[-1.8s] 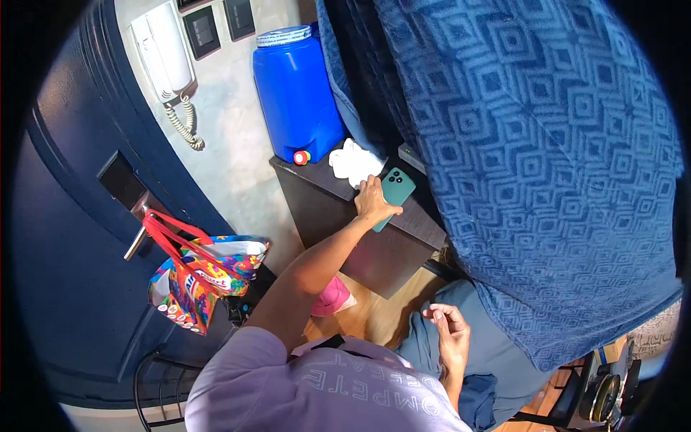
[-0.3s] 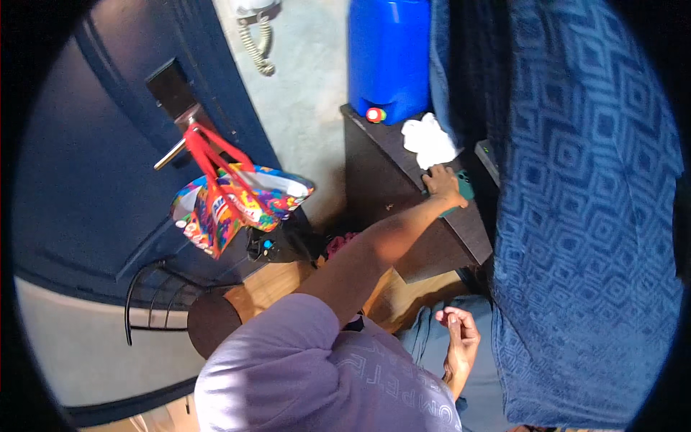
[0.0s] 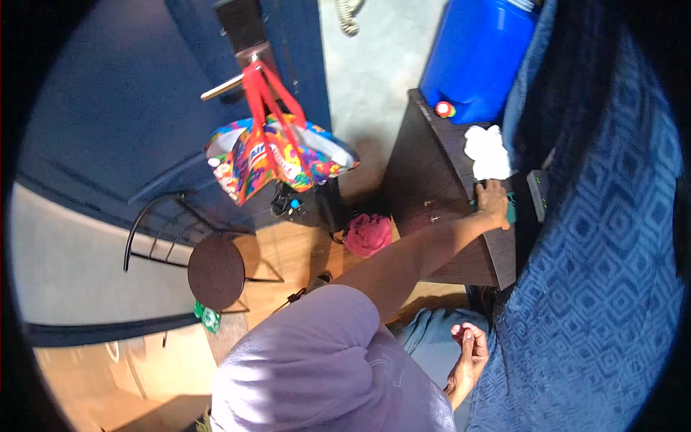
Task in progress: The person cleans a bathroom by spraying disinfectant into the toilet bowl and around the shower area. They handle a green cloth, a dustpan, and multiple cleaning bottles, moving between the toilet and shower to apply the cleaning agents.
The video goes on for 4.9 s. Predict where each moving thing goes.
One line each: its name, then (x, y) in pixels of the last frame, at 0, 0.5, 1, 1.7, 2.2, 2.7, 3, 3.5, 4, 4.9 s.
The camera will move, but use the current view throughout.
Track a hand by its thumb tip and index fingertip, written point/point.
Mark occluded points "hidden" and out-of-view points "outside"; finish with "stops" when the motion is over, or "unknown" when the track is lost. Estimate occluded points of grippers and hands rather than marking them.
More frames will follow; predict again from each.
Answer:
knotted green bag with white print: (207, 316) (207, 316) (207, 316) (207, 316) (207, 316) (207, 316) (207, 316) (207, 316) (209, 322) (182, 378)
left hand: (506, 228)/(498, 192) (496, 242)/(494, 199) (261, 394)/(270, 386) outside/(242, 428) outside/(226, 429) (214, 425)/(211, 414) (204, 419)/(201, 409) (217, 363)/(218, 364) (223, 361)/(224, 361) (185, 377)/(186, 374)
right hand: (470, 331)/(465, 328) (440, 303)/(434, 300) unknown

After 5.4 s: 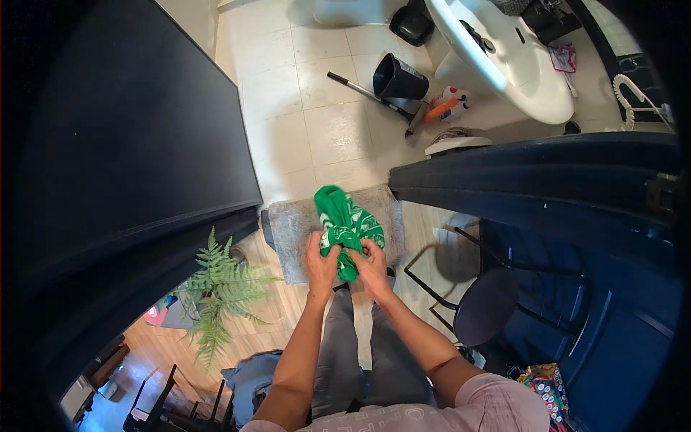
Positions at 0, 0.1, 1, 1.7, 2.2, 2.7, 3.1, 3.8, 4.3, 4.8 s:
knotted green bag with white print: (347, 226) (345, 215) (325, 93) (286, 97) (286, 106) (286, 87) (285, 81) stops
black trash bin: (399, 79) (399, 79) (399, 79) (394, 75) (423, 64) (356, 50) (348, 45) (326, 49) (319, 57) (318, 49)
black and silver floor squeegee: (378, 98) (378, 98) (378, 98) (378, 98) (378, 98) (378, 98) (370, 99) (417, 147) (433, 179) (401, 144)
left hand: (334, 246)/(328, 236) (328, 237)/(321, 226) (314, 112)/(305, 106) (287, 102)/(281, 99) (286, 113)/(277, 114) (314, 87)/(301, 90) (331, 55)/(327, 57) (304, 66)/(300, 67) (296, 76)/(291, 77) (296, 67)/(291, 68)
right hand: (348, 251)/(353, 243) (340, 244)/(345, 236) (322, 109)/(330, 108) (394, 91)/(412, 90) (420, 80)/(418, 79) (363, 69)/(362, 72) (364, 101)/(364, 102) (419, 138)/(423, 141) (441, 166)/(439, 174) (398, 66)/(398, 69)

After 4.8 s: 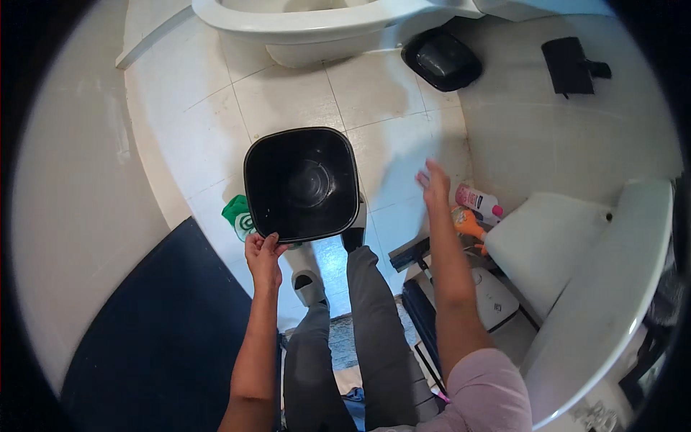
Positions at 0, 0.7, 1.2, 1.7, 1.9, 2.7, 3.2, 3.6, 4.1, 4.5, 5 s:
black trash bin: (302, 184) (340, 134) (313, 139) (319, 145) (316, 148) (181, 175) (161, 186) (159, 189) (162, 202) (167, 188) (163, 194)
black bin lid with gray swing flap: (443, 59) (443, 66) (401, 96) (323, 141) (313, 147) (176, 178) (156, 189) (148, 197) (149, 211) (152, 198) (152, 198)
black and silver floor squeegee: (416, 255) (416, 255) (416, 255) (416, 255) (416, 255) (380, 163) (144, 104) (92, 168) (91, 198) (96, 195) (100, 195)
left hand: (273, 235)/(265, 237) (306, 189)/(297, 190) (296, 185)/(288, 188) (297, 196)/(290, 188) (295, 200)/(287, 193) (203, 225)/(203, 219) (189, 225)/(186, 220) (193, 219)/(190, 213) (199, 218)/(196, 211) (206, 224)/(205, 216) (235, 252)/(239, 248)
right hand: (429, 164)/(426, 162) (467, 61)/(470, 53) (458, 120)/(459, 114) (367, 145)/(365, 140) (369, 142)/(367, 144) (367, 159)/(373, 150) (146, 125)/(148, 105) (84, 165)/(85, 157) (92, 211)/(88, 195) (104, 207)/(99, 194) (368, 210)/(368, 200)

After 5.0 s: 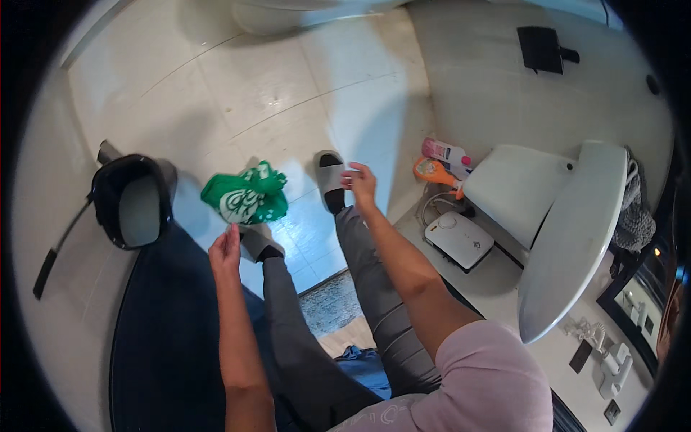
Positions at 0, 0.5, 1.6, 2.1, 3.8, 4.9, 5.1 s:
orange spray bottle: (435, 173) (435, 173) (427, 194) (436, 191) (432, 186) stops
white spray bottle with blue trigger: (458, 171) (458, 171) (458, 171) (458, 171) (439, 163) (389, 116) (421, 113)
left hand: (225, 235)/(227, 230) (281, 209)/(278, 209) (294, 212)/(289, 207) (296, 210)/(294, 208) (309, 201)/(309, 200) (333, 181)/(323, 153) (324, 181)/(334, 162)
right hand: (351, 174)/(350, 164) (427, 185)/(424, 189) (435, 193)/(435, 198) (447, 194)/(444, 194) (449, 173)/(450, 182) (381, 71)/(341, 55) (415, 49)/(340, 19)

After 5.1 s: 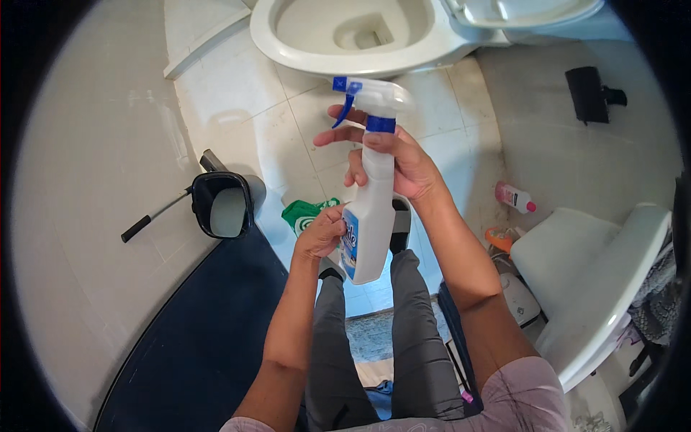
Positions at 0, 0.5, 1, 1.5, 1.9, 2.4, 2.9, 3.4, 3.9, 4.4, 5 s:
white spray bottle with blue trigger: (371, 189) (315, 146) (211, 200) (250, 216) (390, 77) (407, 76) (435, 86) (433, 100) (427, 97) (429, 98) (368, 38)
left hand: (342, 226)/(364, 211) (317, 183)/(321, 161) (179, 138)/(221, 109) (268, 181)/(294, 159) (290, 296)/(290, 288) (315, 323)/(316, 316) (323, 295)/(323, 290) (316, 304)/(318, 299) (282, 297)/(285, 295) (290, 245)/(295, 243) (275, 236)/(279, 236)
right hand: (371, 139)/(337, 112) (331, 188)/(332, 115) (285, 239)/(277, 168) (229, 120)/(228, 109) (347, 10)/(365, 22) (366, 4)/(388, 20) (395, 13)/(409, 26) (403, 22)/(414, 33) (409, 27)/(416, 38) (399, 42)/(416, 46) outside

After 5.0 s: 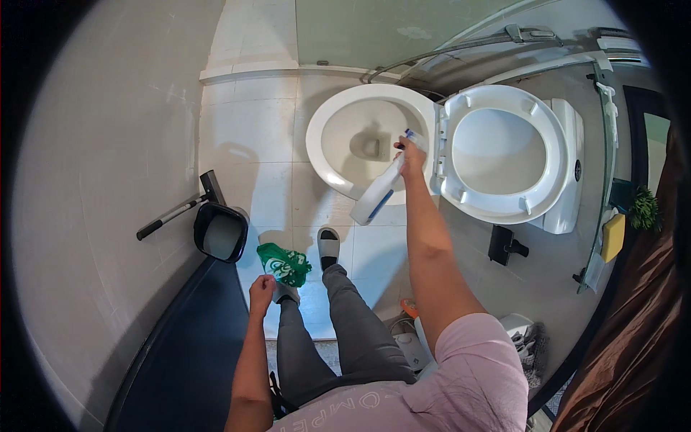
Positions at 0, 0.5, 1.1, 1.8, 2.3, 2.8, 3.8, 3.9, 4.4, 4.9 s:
white spray bottle with blue trigger: (382, 184) (371, 192) (385, 216) (378, 218) (390, 229) (395, 228) (380, 216) (384, 216) (395, 228) (400, 231)
left hand: (272, 278)/(273, 278) (280, 280)/(281, 280) (279, 287)/(280, 285) (280, 293)/(280, 289) (280, 295)/(280, 291) (282, 297)/(281, 294) (283, 297)/(282, 294) (283, 296)/(282, 293) (284, 293)/(284, 290) (285, 289)/(284, 286)
right hand: (400, 137)/(402, 139) (364, 143)/(369, 152) (373, 170)/(382, 175) (361, 173)/(375, 176) (382, 181)/(391, 184) (400, 181)/(406, 184) (377, 171)/(384, 173) (388, 170)/(394, 173) (402, 182)/(408, 187) (418, 188)/(424, 193)

